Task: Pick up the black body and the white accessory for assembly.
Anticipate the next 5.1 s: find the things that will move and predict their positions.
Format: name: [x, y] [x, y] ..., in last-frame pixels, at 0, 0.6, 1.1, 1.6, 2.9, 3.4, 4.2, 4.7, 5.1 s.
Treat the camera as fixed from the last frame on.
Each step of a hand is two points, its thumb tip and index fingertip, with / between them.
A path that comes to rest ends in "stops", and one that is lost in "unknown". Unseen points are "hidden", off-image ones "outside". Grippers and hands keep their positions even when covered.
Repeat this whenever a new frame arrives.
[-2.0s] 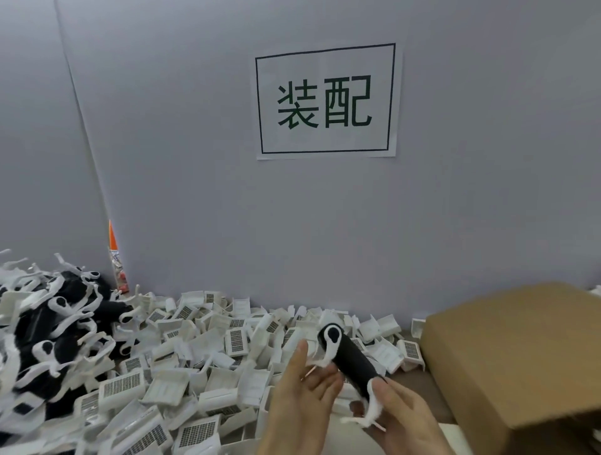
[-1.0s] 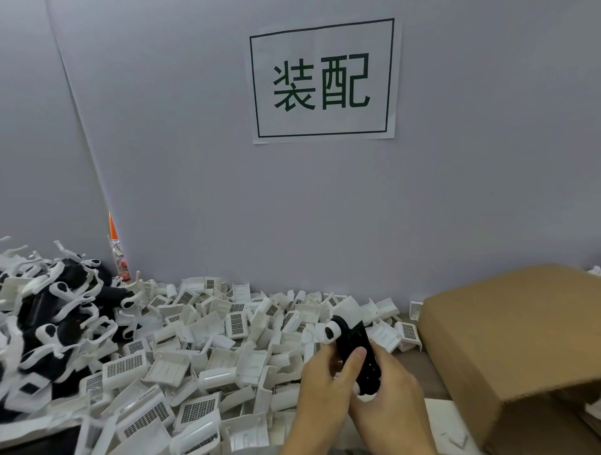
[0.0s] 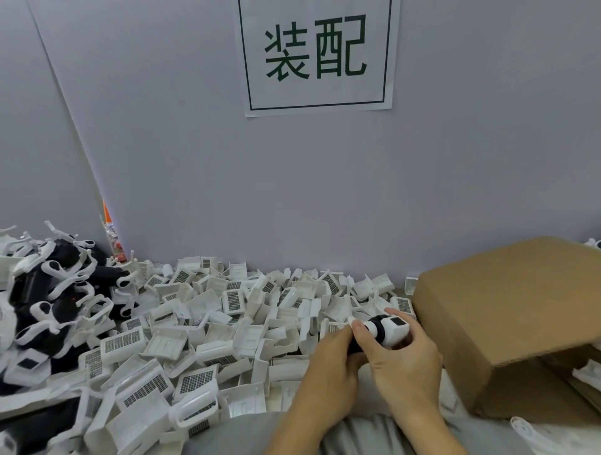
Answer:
black toy robot dog body with white legs: [376, 333] [305, 319] [317, 316] [330, 321] [332, 323] [333, 318] [275, 314] [286, 316] [288, 316]
white plastic cover with grid pattern: hidden [343, 337] hidden hidden hidden hidden [334, 339] [339, 360] [335, 359]
left hand: [362, 344]/[377, 334] [291, 301]/[320, 310] [313, 306]/[329, 310] [318, 314]/[336, 311] [318, 318]/[335, 313] [322, 313]/[341, 310] [270, 289]/[294, 299] [271, 292]/[307, 305] [275, 293]/[308, 305]
right hand: [353, 326]/[379, 310] [372, 326]/[369, 311] [347, 349]/[338, 328] [332, 344]/[328, 328] [329, 355]/[325, 329] [334, 351]/[328, 326] [353, 349]/[341, 333] [339, 368]/[338, 370] [331, 367]/[342, 323]

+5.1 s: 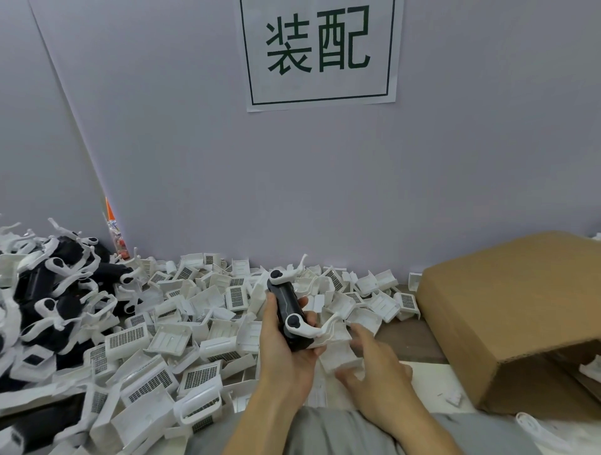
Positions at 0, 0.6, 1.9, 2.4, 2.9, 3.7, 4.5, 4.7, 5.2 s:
black toy robot dog body with white legs: [291, 312] [311, 314] [353, 332] [350, 331] [347, 329] [354, 334] [348, 314] [359, 313] [369, 326]
white plastic cover with grid pattern: [339, 355] hidden [364, 319] [354, 320] [346, 322] [353, 330] [347, 306] [360, 305] [372, 315]
left hand: [279, 289]/[311, 301] [326, 288]/[332, 300] [348, 310]/[366, 325] [347, 303]/[364, 310] [335, 302]/[359, 319] [346, 304]/[362, 333] [332, 300]/[355, 304] [336, 309]/[357, 315] [334, 307]/[346, 297]
right hand: [335, 363]/[346, 319] [359, 339]/[363, 341] [349, 309]/[364, 328] [344, 310]/[351, 309] [356, 316]/[343, 320] [355, 307]/[343, 320] [332, 329]/[341, 306] [349, 322]/[367, 300] [386, 318]/[370, 322]

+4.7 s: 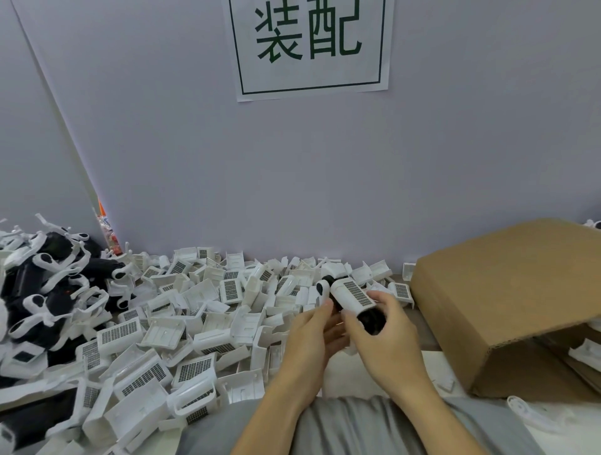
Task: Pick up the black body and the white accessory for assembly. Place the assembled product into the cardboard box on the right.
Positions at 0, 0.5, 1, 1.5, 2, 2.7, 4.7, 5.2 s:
black toy robot dog body with white legs: [353, 303] [363, 316] [354, 311] [360, 312] [360, 306] [357, 318] hidden hidden
white plastic cover with grid pattern: [353, 295] [365, 305] [364, 300] [363, 296] [362, 291] hidden hidden hidden
left hand: [330, 299]/[350, 305] [327, 297]/[339, 287] [322, 288]/[320, 314] [331, 295]/[335, 292] [330, 288]/[331, 290] [331, 284]/[303, 262] unknown
right hand: [342, 311]/[360, 290] [379, 307]/[364, 312] [392, 288]/[372, 284] [392, 298]/[362, 306] [375, 309]/[383, 305] [349, 327]/[356, 336] unknown

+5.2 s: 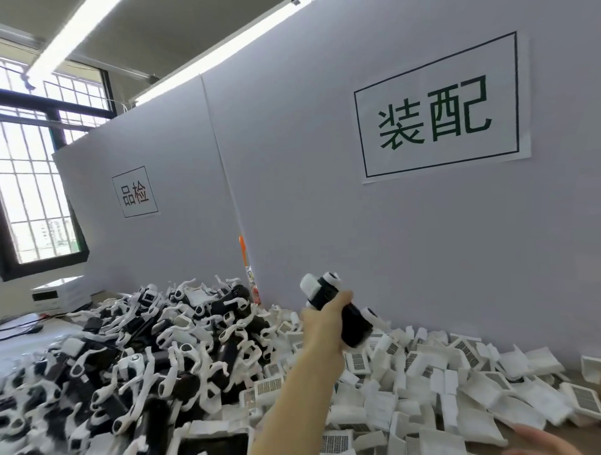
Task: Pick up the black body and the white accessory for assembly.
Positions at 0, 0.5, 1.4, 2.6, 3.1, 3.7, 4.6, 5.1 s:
black toy robot dog body with white legs: hidden [462, 399] [505, 405] [515, 412] [556, 440] [496, 410] [488, 399] [491, 414]

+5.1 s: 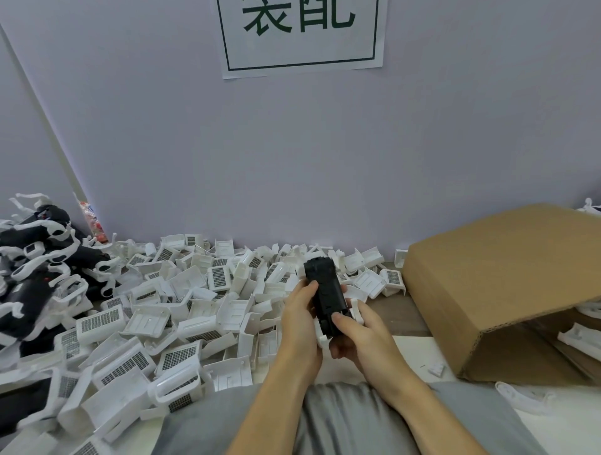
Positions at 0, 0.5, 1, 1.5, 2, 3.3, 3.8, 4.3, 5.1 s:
black toy robot dog body with white legs: [328, 296] [326, 296] [328, 294] [327, 294] [327, 295] [313, 290] [344, 282] [286, 279] [308, 284]
white plastic cover with grid pattern: hidden hidden hidden hidden hidden hidden hidden [322, 313] [370, 286]
left hand: [316, 287]/[333, 279] [313, 287]/[331, 281] [317, 284]/[333, 275] [315, 283]/[332, 275] [316, 282]/[332, 275] [325, 275]/[310, 275] [325, 271]/[339, 285] [269, 274]/[289, 269] [294, 274]/[312, 270]
right hand: [331, 314]/[325, 310] [333, 328]/[322, 316] [328, 313]/[321, 301] [330, 333]/[319, 309] [324, 319]/[320, 303] [320, 312]/[321, 288] [363, 287]/[343, 295] [342, 328]/[331, 312] [382, 283]/[378, 268]

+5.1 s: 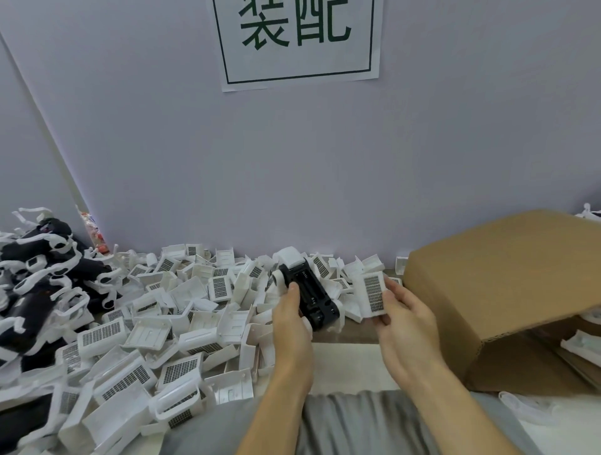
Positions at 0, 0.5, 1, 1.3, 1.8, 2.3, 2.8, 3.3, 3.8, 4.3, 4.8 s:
black toy robot dog body with white legs: [308, 294] [327, 293] [343, 298] [343, 299] [336, 305] [348, 313] [348, 315] [347, 310] [337, 301] [323, 292] [357, 293]
white plastic cover with grid pattern: [371, 295] [341, 305] [352, 300] [351, 301] [337, 301] [348, 313] [347, 312] [347, 306] [337, 294] [321, 286] [357, 283]
left hand: [294, 284]/[312, 279] [322, 288]/[334, 280] [332, 289]/[346, 281] [343, 290]/[354, 288] [331, 285]/[347, 293] [338, 289]/[359, 303] [336, 287]/[356, 313] [339, 296]/[354, 306] [340, 306]/[348, 294] [330, 287]/[331, 296] [282, 286]/[292, 315]
right hand: [382, 292]/[378, 277] [351, 297]/[345, 289] [339, 299]/[344, 289] [340, 298]/[344, 299] [347, 294]/[335, 301] [355, 292]/[343, 294] [353, 292]/[342, 297] [357, 292]/[342, 301] [350, 304]/[337, 294] [324, 315]/[337, 287] [372, 293]/[364, 292]

